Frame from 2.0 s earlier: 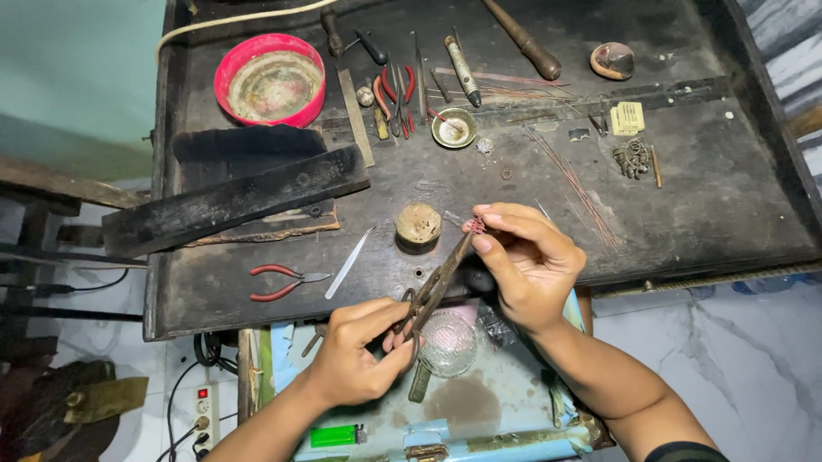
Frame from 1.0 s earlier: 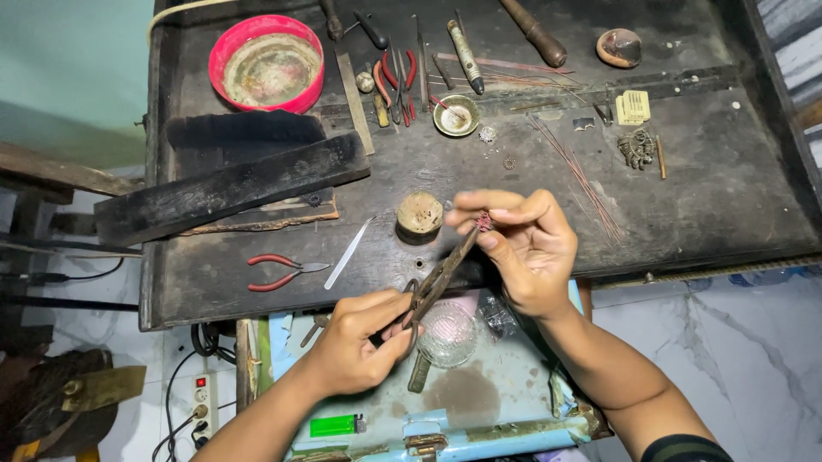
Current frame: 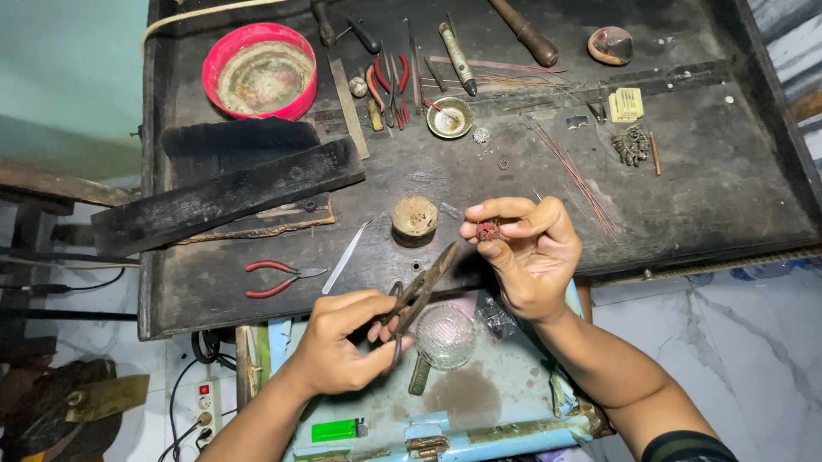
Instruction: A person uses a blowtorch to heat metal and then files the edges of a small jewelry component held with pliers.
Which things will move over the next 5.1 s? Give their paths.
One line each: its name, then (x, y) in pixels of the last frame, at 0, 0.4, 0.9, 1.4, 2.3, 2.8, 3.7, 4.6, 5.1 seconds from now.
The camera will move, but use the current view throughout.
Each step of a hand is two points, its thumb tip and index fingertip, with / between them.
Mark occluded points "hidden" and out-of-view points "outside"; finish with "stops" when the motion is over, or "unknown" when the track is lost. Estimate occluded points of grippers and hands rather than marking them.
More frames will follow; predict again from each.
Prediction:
right hand: (485, 248)/(518, 235) (477, 250)/(511, 227) (479, 246)/(498, 222) (478, 244)/(492, 221) (477, 242)/(492, 221) (481, 240)/(496, 214) (476, 243)/(489, 220) stops

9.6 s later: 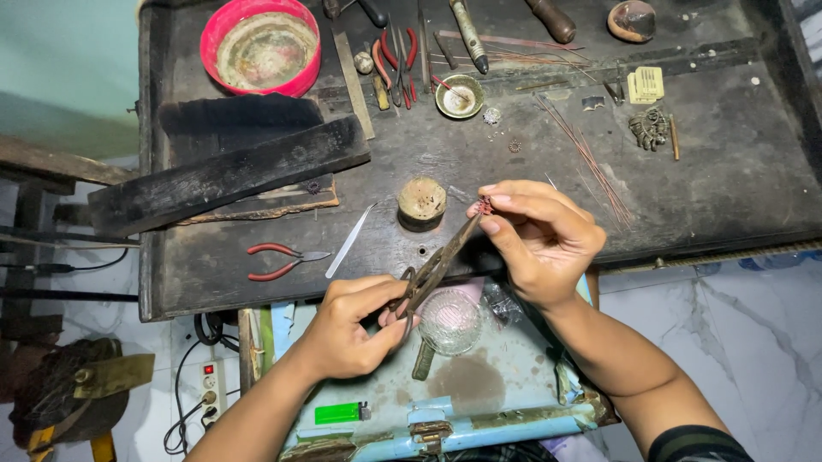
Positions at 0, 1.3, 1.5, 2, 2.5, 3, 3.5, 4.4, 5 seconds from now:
left hand: (405, 322)/(415, 309) (406, 315)/(415, 308) (409, 314)/(408, 308) (399, 305)/(398, 298) (403, 306)/(399, 297) (398, 307)/(401, 301) (402, 311)/(407, 304) (402, 307)/(412, 301) (406, 311)/(416, 302)
right hand: (485, 221)/(498, 205) (486, 217)/(502, 202) (500, 213)/(518, 204) (502, 215)/(529, 199) (492, 216)/(530, 193) (478, 219)/(505, 203) (478, 217)/(498, 204) stops

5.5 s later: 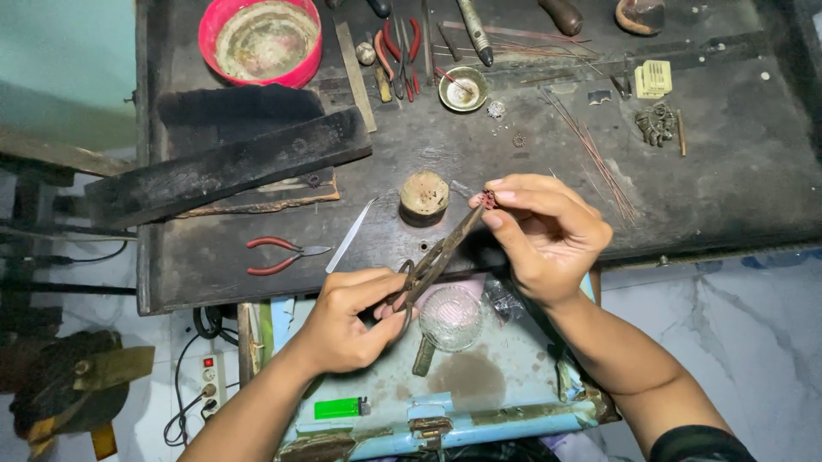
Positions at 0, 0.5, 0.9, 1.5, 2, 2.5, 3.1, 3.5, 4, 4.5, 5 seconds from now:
small copper jewelry piece: (488, 199) (487, 198) (491, 196) (486, 197) (486, 198) (486, 199) (485, 200) (486, 200) (486, 199) (498, 206) (504, 216)
right hand: (481, 213)/(498, 200) (480, 212)/(497, 201) (484, 209)/(502, 193) (481, 210)/(497, 197) (480, 209)/(496, 199) (479, 211)/(495, 200) (483, 211)/(498, 198) (482, 211)/(497, 200) (481, 211)/(497, 201) (503, 212)/(513, 207) (511, 221)/(531, 221)

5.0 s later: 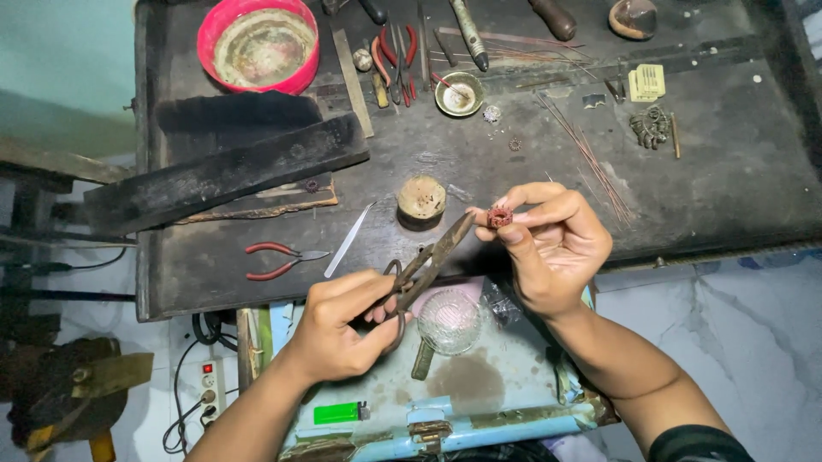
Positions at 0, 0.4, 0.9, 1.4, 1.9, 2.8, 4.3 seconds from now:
small copper jewelry piece: (500, 218) (501, 213) (494, 212) (489, 211) stops
right hand: (507, 224)/(526, 223) (507, 222)/(517, 199) (496, 229)/(512, 199) (490, 225)/(502, 209) (486, 227)/(499, 209) (480, 223)/(494, 208) (472, 221)/(488, 211)

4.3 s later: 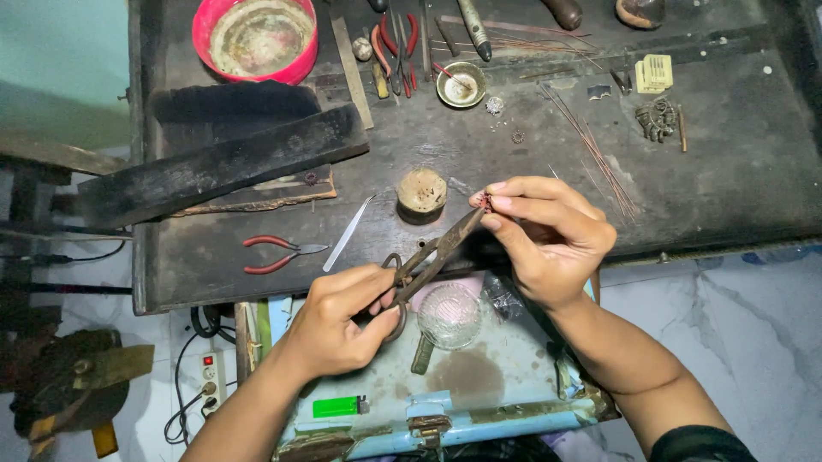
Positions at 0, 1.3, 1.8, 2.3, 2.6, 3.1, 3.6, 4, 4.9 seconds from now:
rusty metal shears: (426, 262) (408, 252) (410, 255) (412, 255) (413, 254) (413, 256) (414, 256) (416, 256) (423, 264)
small copper jewelry piece: (485, 203) (518, 205) (514, 208) (516, 206) (515, 202) (507, 204) (501, 205) (500, 205) (507, 203)
right hand: (473, 216)/(490, 206) (534, 205)/(545, 189) (532, 209)/(542, 188) (539, 205)/(545, 183) (543, 204)/(538, 189) (527, 206)/(528, 176) (524, 207)/(522, 175) (524, 206)/(522, 177) (518, 213)/(521, 186)

